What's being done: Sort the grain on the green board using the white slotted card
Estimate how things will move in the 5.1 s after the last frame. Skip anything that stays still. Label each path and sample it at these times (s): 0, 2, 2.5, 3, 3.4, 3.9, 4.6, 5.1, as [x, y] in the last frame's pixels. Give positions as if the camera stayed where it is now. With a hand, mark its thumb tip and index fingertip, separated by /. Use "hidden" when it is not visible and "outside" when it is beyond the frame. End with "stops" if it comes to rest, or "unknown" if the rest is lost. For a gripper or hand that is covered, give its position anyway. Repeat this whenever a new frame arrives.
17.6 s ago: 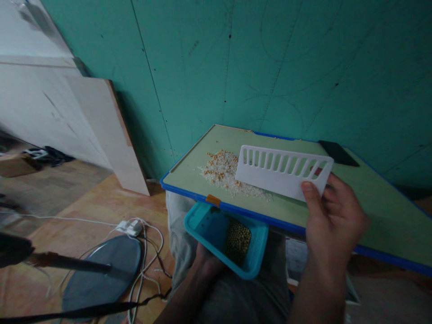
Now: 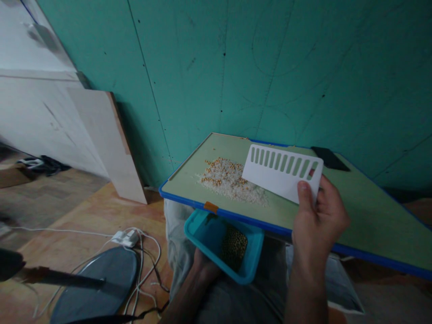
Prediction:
white slotted card: [281, 173] [281, 172] [281, 174] [280, 176] [280, 176] [277, 177] [272, 180] [269, 183]
right hand: [296, 180]/[307, 170] [299, 182]/[303, 179] [300, 182]/[307, 176] [299, 181]/[305, 174] [298, 182]/[306, 175] [296, 183]/[304, 176] [292, 184]/[299, 177] [290, 183]/[297, 177]

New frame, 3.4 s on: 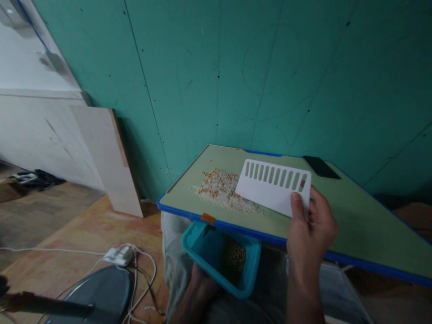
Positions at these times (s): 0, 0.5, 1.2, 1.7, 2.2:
white slotted card: [273, 186] [271, 187] [266, 190] [264, 193] [263, 193]
left hand: [218, 248]/[211, 258] [217, 247]/[213, 256] [211, 234]/[222, 243] unknown
right hand: [290, 192]/[298, 184] [289, 193]/[297, 185] [285, 193]/[291, 187] [283, 193]/[289, 186] [282, 192]/[288, 185]

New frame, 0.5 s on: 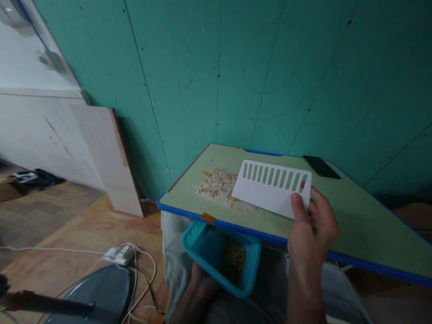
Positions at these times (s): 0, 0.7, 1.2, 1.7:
white slotted card: [272, 187] [267, 190] [265, 193] [264, 192]
left hand: [218, 246]/[213, 256] [211, 234]/[222, 243] unknown
right hand: [290, 192]/[298, 185] [286, 193]/[292, 187] [284, 193]/[290, 186] [283, 192]/[289, 185]

